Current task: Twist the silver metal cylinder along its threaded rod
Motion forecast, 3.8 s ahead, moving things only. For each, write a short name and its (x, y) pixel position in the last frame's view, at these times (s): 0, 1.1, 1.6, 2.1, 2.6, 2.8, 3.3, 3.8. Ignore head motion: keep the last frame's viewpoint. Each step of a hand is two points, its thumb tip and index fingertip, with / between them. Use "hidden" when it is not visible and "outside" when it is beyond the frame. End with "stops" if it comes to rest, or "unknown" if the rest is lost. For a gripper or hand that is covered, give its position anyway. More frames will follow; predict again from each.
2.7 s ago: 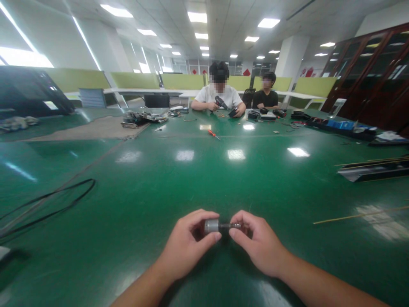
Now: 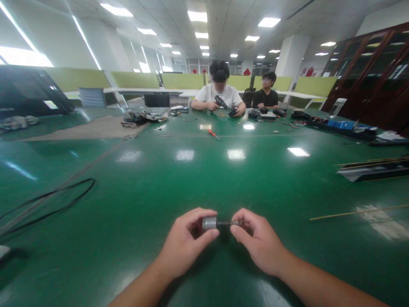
right hand: (232, 227)/(233, 232) (233, 226)/(234, 230) (233, 226)/(234, 229) (233, 225)/(235, 229) (235, 224)/(236, 228) (234, 224)/(237, 228) (235, 223)/(237, 228) (240, 220)/(241, 224)

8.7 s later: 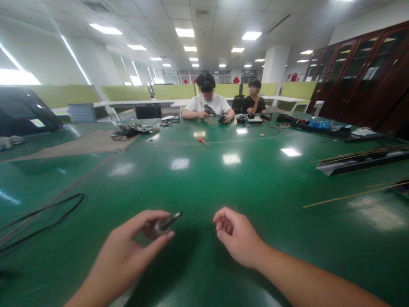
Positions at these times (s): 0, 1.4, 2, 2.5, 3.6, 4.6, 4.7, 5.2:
wider silver metal cylinder on threaded rod: (166, 224) (213, 230) (214, 230) (214, 230) (213, 228) stops
left hand: (171, 236)/(166, 219) (212, 240)/(212, 229) (214, 240)/(212, 229) (214, 239)/(212, 229) (215, 238)/(211, 227) (213, 238)/(210, 226) stops

